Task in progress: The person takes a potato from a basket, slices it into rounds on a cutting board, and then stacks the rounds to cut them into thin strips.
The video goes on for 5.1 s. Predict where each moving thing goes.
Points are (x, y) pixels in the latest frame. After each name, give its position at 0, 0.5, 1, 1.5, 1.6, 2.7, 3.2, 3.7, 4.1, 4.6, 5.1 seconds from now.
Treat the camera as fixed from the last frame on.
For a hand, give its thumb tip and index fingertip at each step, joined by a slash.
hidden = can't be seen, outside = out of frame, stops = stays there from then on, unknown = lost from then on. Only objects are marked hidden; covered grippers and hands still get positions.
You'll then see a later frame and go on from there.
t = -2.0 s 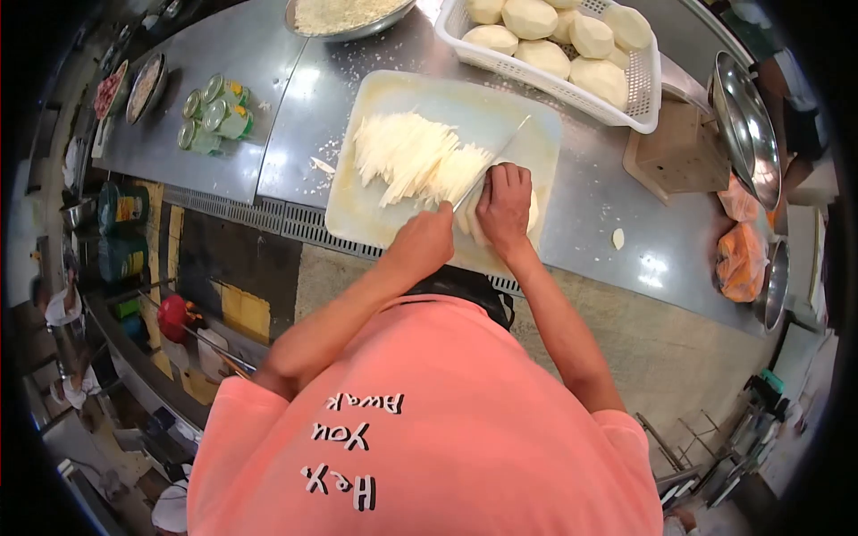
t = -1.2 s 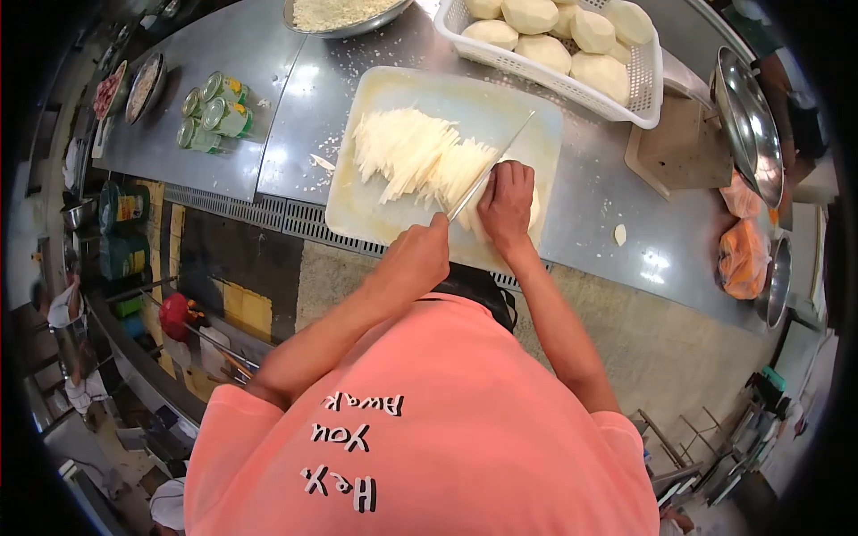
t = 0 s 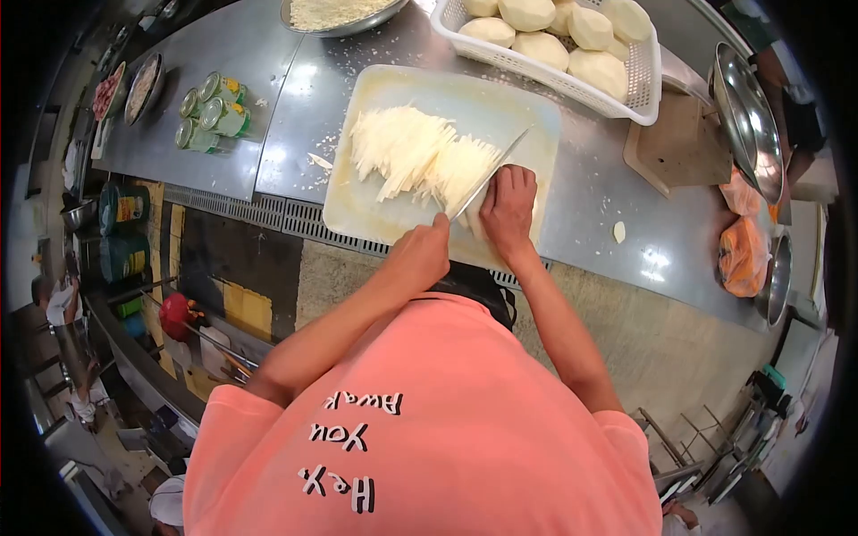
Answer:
cleaver with wooden handle: (480, 188) (488, 173) (482, 186) (490, 174) (488, 179) (500, 185) (503, 182) (482, 177) (484, 177) (486, 185) (496, 172)
left hand: (443, 230)/(437, 229) (447, 222)/(441, 219) (446, 233)/(441, 230) (453, 221)/(447, 217) (450, 225)/(444, 221) (462, 231)/(456, 228) (461, 233)/(458, 230) (447, 218)/(441, 217) (450, 220)/(443, 213) (447, 233)/(446, 222) (454, 219)/(452, 209)
right hand: (495, 181)/(495, 172) (495, 178)/(496, 171) (496, 180)/(497, 174) (498, 176)/(499, 169) (498, 176)/(499, 170) (506, 195)/(504, 183) (506, 193)/(506, 185) (507, 201)/(508, 195) (496, 188)/(498, 182) stops

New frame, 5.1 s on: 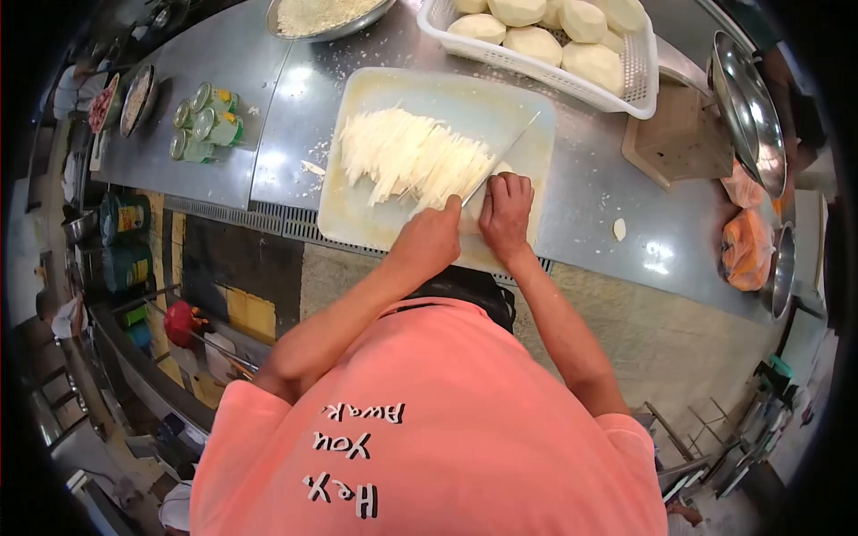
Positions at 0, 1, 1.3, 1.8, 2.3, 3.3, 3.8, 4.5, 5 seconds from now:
cleaver with wooden handle: (489, 173) (497, 173) (500, 178) (497, 187) (501, 183) (507, 195) (508, 200) (521, 192) (523, 194)
stack of potato slices: (487, 202) (487, 202) (487, 202) (501, 205) (500, 207) (506, 221) stops
left hand: (447, 223)/(445, 213) (455, 222)/(452, 217) (458, 224)/(454, 219) (453, 235)/(454, 226) (455, 235)/(454, 228) (460, 247)/(461, 235) (463, 247)/(465, 234) (477, 235)/(475, 231) (477, 238)/(477, 230)
right hand: (491, 188)/(489, 178) (494, 186)/(495, 181) (502, 189)/(503, 186) (506, 216)/(501, 193) (509, 217)/(502, 196) (510, 214)/(508, 205) (512, 214)/(510, 207) (516, 216)/(515, 211) (517, 221)/(514, 215)

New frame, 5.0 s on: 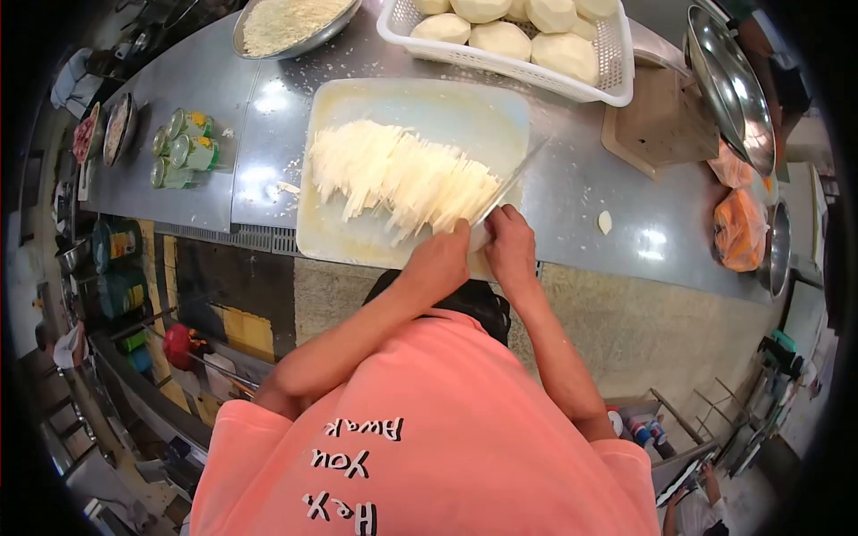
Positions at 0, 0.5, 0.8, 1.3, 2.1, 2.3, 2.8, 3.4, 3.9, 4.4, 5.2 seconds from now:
cleaver with wooden handle: (497, 196) (495, 198) (496, 196) (493, 198) (505, 199) (514, 195) (511, 200) (515, 206) (509, 208) (511, 217) (406, 163)
stack of potato slices: (485, 228) (484, 227) (483, 228) (486, 227) (489, 231) (493, 240) (492, 244) (493, 248) (490, 249) (492, 252) hidden
left hand: (453, 245)/(453, 236) (449, 255)/(450, 245) (451, 251)/(450, 242) (452, 247)/(450, 240) (457, 253)/(457, 243) (471, 243)/(468, 236) (465, 253)/(464, 243) (466, 252)/(466, 245) (470, 246)/(463, 244) (472, 254)/(464, 253) (378, 210)/(372, 210)
right hand: (494, 224)/(491, 218) (494, 224)/(492, 218) (493, 225)/(490, 219) (500, 230)/(496, 222) (498, 226)/(498, 223) (501, 227)/(500, 223) (504, 229)/(502, 224) (505, 228)/(504, 225) (508, 234)/(507, 230) (507, 231)/(508, 228) (429, 205)/(490, 181)

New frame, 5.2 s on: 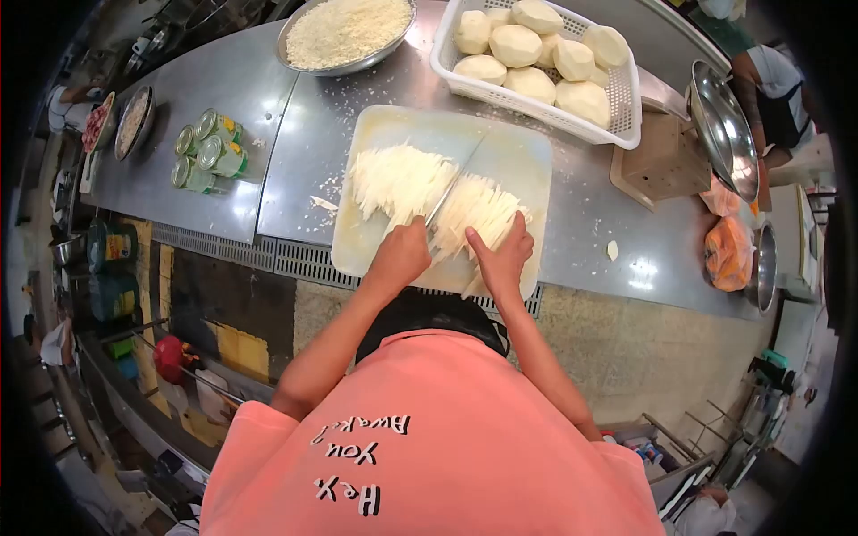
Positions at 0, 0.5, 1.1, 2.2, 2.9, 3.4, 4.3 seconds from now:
cleaver with wooden handle: (448, 190) (427, 193) (337, 157) (409, 211) (411, 233) (405, 251) (427, 132)
pile of thin potato strips: (441, 197) (425, 194) (416, 195) (439, 187) (452, 206) (451, 206) (454, 197)
left hand: (420, 232)/(413, 232) (403, 247)/(400, 252) (323, 201)/(321, 202) (460, 239)/(443, 242) (464, 262)/(442, 259) (450, 272)/(430, 268) (393, 138)/(395, 130)
right hand: (469, 230)/(520, 211) (431, 202)/(491, 188) (424, 190)/(488, 185) (434, 196)/(447, 135) (439, 163)/(431, 140) (475, 167)/(460, 146) (445, 259)/(488, 210)

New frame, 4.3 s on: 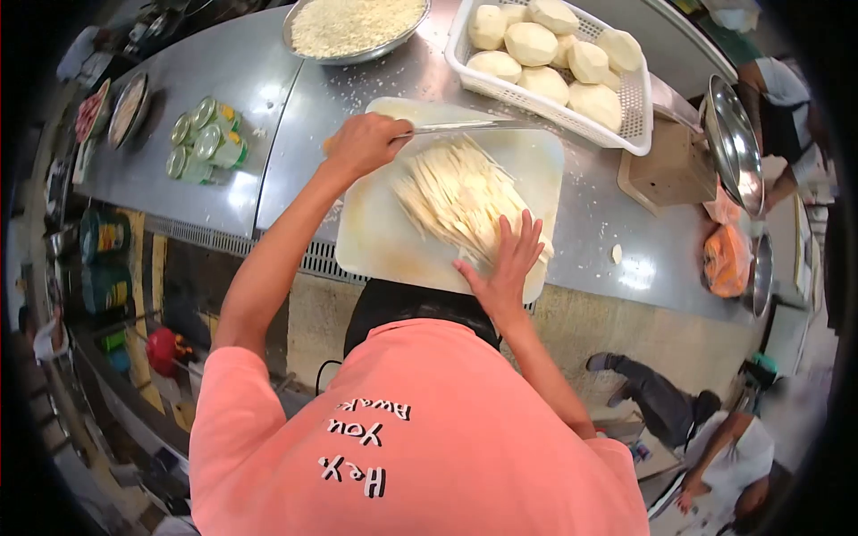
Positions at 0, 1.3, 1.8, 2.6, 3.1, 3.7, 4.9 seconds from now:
cleaver with wooden handle: (442, 129) (445, 226) (454, 239) (441, 244) (389, 189) (364, 184) (384, 185)
left hand: (407, 134)/(409, 125) (391, 192)/(399, 188) (411, 210)/(412, 206) (396, 228)/(384, 218) (336, 217)/(323, 218) (345, 226)/(339, 223) (363, 229)/(358, 226)
right hand: (456, 260)/(503, 213) (490, 193)/(486, 181) (450, 219)/(453, 195) (534, 184)/(529, 170) (514, 170)/(506, 160) (404, 183)/(403, 168) (407, 182)/(402, 168)

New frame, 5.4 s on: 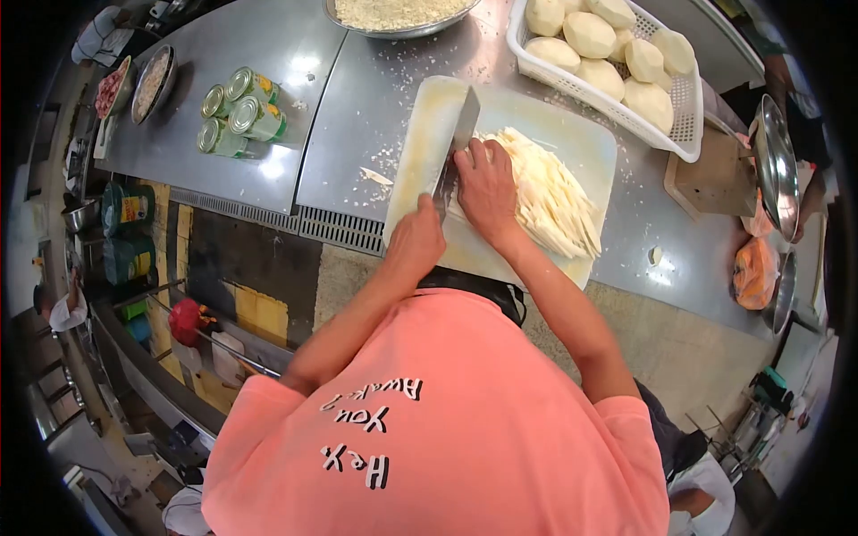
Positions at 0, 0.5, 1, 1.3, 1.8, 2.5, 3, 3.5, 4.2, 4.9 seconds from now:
cleaver with wooden handle: (452, 165) (428, 167) (443, 158) (461, 153) (459, 169) (463, 164) (451, 158) (443, 156) (475, 152) (480, 152)
left hand: (431, 214)/(421, 209) (405, 215)/(396, 209) (411, 201)/(405, 189) (417, 202)/(415, 190) (424, 216)/(423, 202) (439, 216)/(430, 207) (429, 207)/(419, 198) (415, 202)/(409, 189) (431, 203)/(432, 186) (433, 210)/(434, 191)
right hand: (468, 169)/(463, 154) (482, 152)/(478, 143) (478, 155)/(481, 146) (478, 158)/(479, 147) (478, 158)/(480, 148) (478, 161)/(479, 149) (479, 157)/(482, 148) (507, 153)/(507, 145) (488, 162)/(489, 150) (489, 161)/(490, 149)

